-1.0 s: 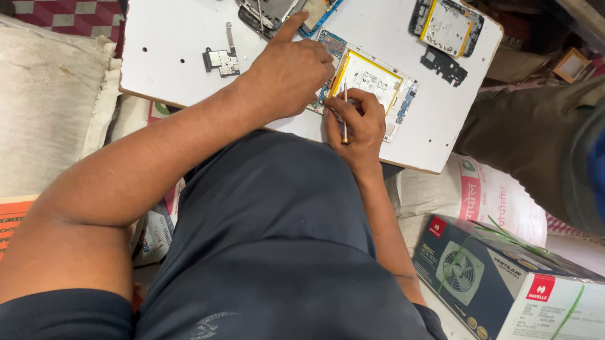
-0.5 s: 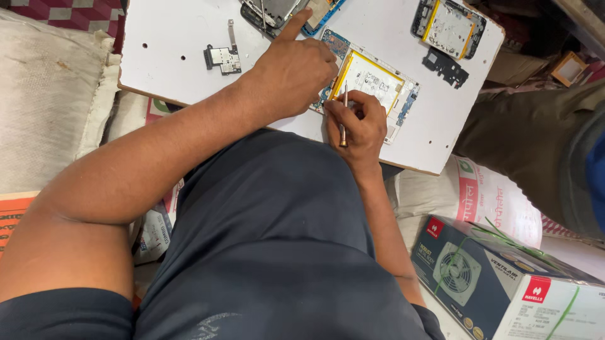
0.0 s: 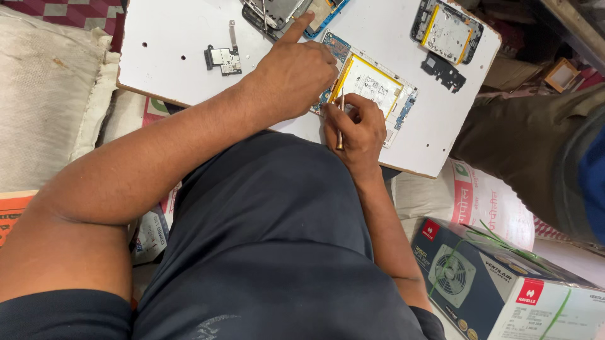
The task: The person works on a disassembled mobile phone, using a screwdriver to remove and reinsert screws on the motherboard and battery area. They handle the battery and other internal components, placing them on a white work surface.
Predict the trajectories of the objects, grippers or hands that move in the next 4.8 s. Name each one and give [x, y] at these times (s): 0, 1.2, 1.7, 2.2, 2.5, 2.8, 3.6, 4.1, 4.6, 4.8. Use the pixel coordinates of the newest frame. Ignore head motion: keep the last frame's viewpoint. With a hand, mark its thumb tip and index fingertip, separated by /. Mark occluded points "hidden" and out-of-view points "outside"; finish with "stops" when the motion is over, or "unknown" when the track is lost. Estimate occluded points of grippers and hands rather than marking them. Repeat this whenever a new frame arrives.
small precision screwdriver with gold cap: [341, 120] [348, 122] [348, 123] [353, 123] [356, 119] [370, 112] [352, 120] [350, 120] [345, 120] [340, 119]
opened white tablet with yellow-edged battery: [364, 88] [366, 83] [367, 84] [368, 84] [367, 85] [372, 78] stops
left hand: [313, 80]/[323, 71] [321, 93]/[322, 93] [318, 94]/[322, 99] [320, 111]/[320, 100] [318, 112]/[329, 99] [314, 102]/[326, 96] [308, 106]/[322, 97] [306, 105]/[320, 97] [308, 106]/[320, 98] [305, 111]/[318, 101]
right hand: [327, 114]/[328, 105] [326, 116]/[334, 106] [327, 117]/[335, 106] [329, 119]/[342, 105] [328, 118]/[346, 101] [346, 111]/[356, 96] [338, 115]/[338, 104] [343, 117]/[336, 104] [340, 122]/[333, 106] [339, 126]/[332, 106]

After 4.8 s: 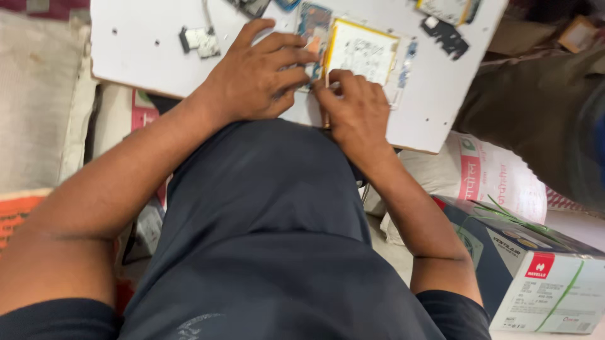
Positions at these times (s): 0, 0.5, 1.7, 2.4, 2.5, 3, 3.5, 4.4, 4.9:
small precision screwdriver with gold cap: [327, 99] [336, 102] [339, 101] [353, 87] [357, 81] [368, 82] [379, 96] [350, 82] [347, 81]
opened white tablet with yellow-edged battery: [354, 54] [353, 55] [352, 56] [356, 52] [356, 53] [353, 58] [355, 58] [365, 59] [358, 56]
left hand: [289, 93]/[302, 81] [291, 86]/[301, 77] [294, 95]/[313, 81] [307, 98]/[307, 74] [307, 99]/[307, 75] [306, 88]/[295, 79] [310, 71]/[306, 67] [316, 67]/[317, 60] [308, 67]/[304, 64]
right hand: [327, 107]/[316, 86] [328, 95]/[323, 83] [329, 94]/[326, 83] [333, 83]/[340, 69] [333, 77]/[347, 63] [345, 74]/[355, 60] [365, 85]/[374, 76] [333, 76]/[345, 65] [331, 76]/[343, 67]

